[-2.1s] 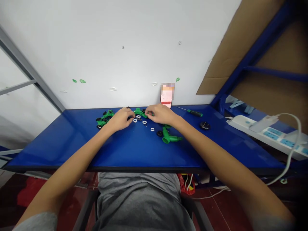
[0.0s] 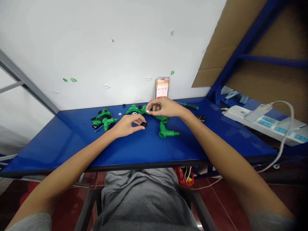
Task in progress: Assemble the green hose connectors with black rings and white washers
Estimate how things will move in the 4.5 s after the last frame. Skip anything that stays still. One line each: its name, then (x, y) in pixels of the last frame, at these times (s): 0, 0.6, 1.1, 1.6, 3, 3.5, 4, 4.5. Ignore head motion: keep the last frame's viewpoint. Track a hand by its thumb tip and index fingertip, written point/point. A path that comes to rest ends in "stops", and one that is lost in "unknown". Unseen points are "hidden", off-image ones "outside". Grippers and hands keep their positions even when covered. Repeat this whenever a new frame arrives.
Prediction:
white washer: (148, 112) (138, 112) (138, 110) (135, 112) stops
black threaded ring: (144, 124) (135, 113) stops
left hand: (145, 128)/(145, 124) (137, 117)/(135, 111) (138, 117)/(136, 110) (136, 116)/(134, 108) (135, 117)/(135, 109) (134, 115)/(135, 108) (135, 116)/(135, 109) (135, 117)/(137, 110)
right hand: (149, 114)/(147, 112) (138, 112)/(136, 112) (138, 111)/(139, 111) (136, 113)/(137, 115) (136, 116)/(137, 115) (135, 111)/(136, 112) (135, 111)/(136, 112) (134, 114)/(137, 111)

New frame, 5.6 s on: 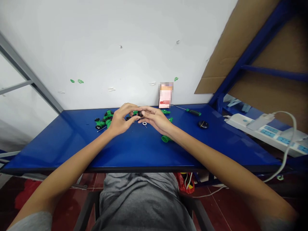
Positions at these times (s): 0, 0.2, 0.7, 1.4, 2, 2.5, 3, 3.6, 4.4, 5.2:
left hand: (141, 117)/(143, 110) (139, 118)/(146, 111) (139, 117)/(140, 117) (139, 118)/(141, 113) (138, 117)/(137, 118) (139, 118)/(139, 116) (139, 119)/(137, 117) (139, 119)/(137, 116) (139, 117)/(136, 116) (138, 123)/(140, 119)
right hand: (140, 113)/(137, 112) (140, 115)/(138, 112) (137, 118)/(135, 116) (137, 115)/(136, 115) (137, 118)/(134, 115) (137, 117)/(135, 117) (135, 119)/(135, 121) (137, 118)/(136, 120) (168, 101)/(163, 98) (151, 116)/(146, 112)

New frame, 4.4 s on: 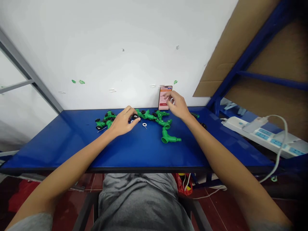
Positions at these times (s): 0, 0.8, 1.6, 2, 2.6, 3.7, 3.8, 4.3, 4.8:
black threaded ring: (135, 117) hidden (138, 113) (140, 118) (137, 125) hidden hidden (134, 128) (134, 128)
green hose connector: (150, 116) (148, 115) (145, 114) (153, 137) (160, 148) (151, 117) (149, 116) (148, 114) (145, 118)
white washer: (144, 124) (144, 124) (144, 124) (144, 124) (144, 124) (145, 125) (144, 125) (137, 111) (140, 116)
left hand: (139, 119)/(137, 117) (138, 125)/(140, 121) (139, 116)/(139, 111) (141, 122)/(142, 116) (138, 127)/(139, 124) (143, 127)/(143, 127) (143, 126)/(143, 125) (138, 115)/(138, 109) (140, 118)/(143, 114)
right hand: (168, 103)/(163, 100) (151, 117)/(146, 114) (146, 111)/(147, 113) (142, 116)/(145, 118) (155, 139)/(151, 131) (145, 119)/(145, 116) (145, 118)/(144, 115) (144, 116)/(144, 112) (140, 122)/(139, 115)

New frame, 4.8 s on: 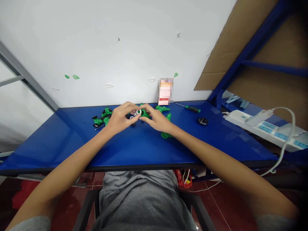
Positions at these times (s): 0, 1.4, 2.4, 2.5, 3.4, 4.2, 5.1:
white washer: (139, 112) (141, 114) (140, 114) (139, 114) (141, 114) (146, 109) (145, 116)
left hand: (139, 114)/(142, 110) (142, 114)/(139, 112) (140, 114)/(135, 116) (141, 114)/(134, 115) (143, 114)/(136, 116) (136, 113)/(132, 117) (134, 128)/(137, 130)

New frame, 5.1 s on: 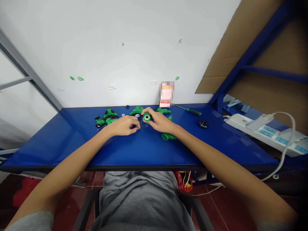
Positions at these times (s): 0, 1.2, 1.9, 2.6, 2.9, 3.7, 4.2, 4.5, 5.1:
black threaded ring: (134, 126) (137, 112) (140, 115) (141, 115) (141, 116) (140, 116) stops
left hand: (136, 129)/(139, 131) (140, 116)/(141, 108) (143, 120)/(143, 114) (144, 120)/(143, 114) (141, 115)/(140, 113) (142, 123)/(142, 111) (142, 122)/(140, 113) (144, 119)/(140, 117) (142, 121)/(141, 118)

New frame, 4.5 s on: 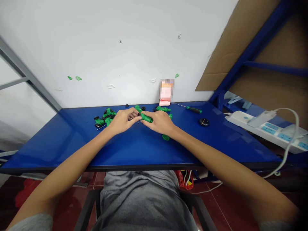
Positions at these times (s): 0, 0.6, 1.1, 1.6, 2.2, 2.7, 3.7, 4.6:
black threaded ring: (140, 116) (139, 118) (138, 118) hidden hidden hidden (132, 108) (105, 106)
green hose connector: (146, 118) (146, 119) (144, 119) (144, 121) (142, 117) (141, 115) (137, 111) (103, 110)
left hand: (143, 118)/(139, 117) (141, 121)/(140, 117) (138, 119)/(138, 117) (141, 118)/(135, 121) (142, 118)/(139, 114) (141, 119)/(142, 113) (137, 118)/(134, 110) (105, 108)/(103, 111)
right hand: (142, 120)/(141, 114) (142, 121)/(139, 114) (141, 124)/(138, 117) (141, 125)/(140, 119) (140, 118)/(145, 122) (140, 115)/(145, 122) (146, 115)/(146, 113) (162, 105)/(161, 107)

